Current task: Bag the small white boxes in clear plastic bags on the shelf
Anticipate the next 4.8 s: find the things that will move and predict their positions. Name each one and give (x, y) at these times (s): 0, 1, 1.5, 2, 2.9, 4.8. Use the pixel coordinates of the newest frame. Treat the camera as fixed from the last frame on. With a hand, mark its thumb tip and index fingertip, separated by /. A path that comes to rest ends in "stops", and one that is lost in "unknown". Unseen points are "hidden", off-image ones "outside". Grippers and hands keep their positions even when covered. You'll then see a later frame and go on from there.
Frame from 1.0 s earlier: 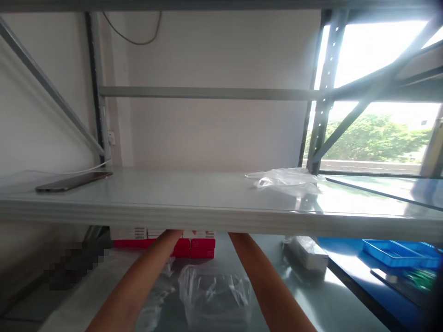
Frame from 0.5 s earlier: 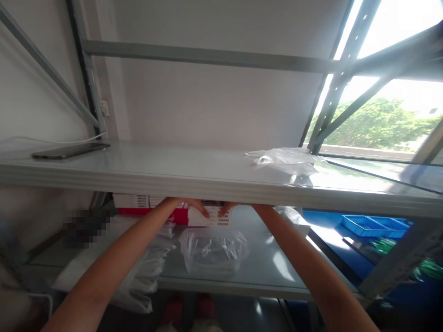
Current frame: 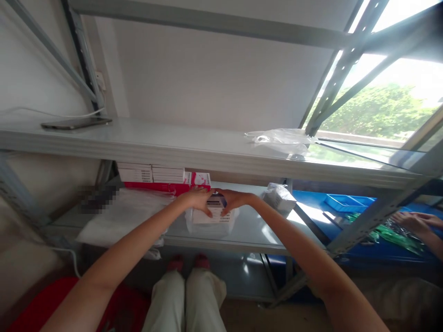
stack of small white boxes: (211, 209) (216, 218) stops
right hand: (223, 218)/(208, 193) (230, 217)/(229, 213) (233, 216)/(232, 210) (236, 208)/(232, 210) (231, 188)/(230, 195) (215, 195)/(214, 203)

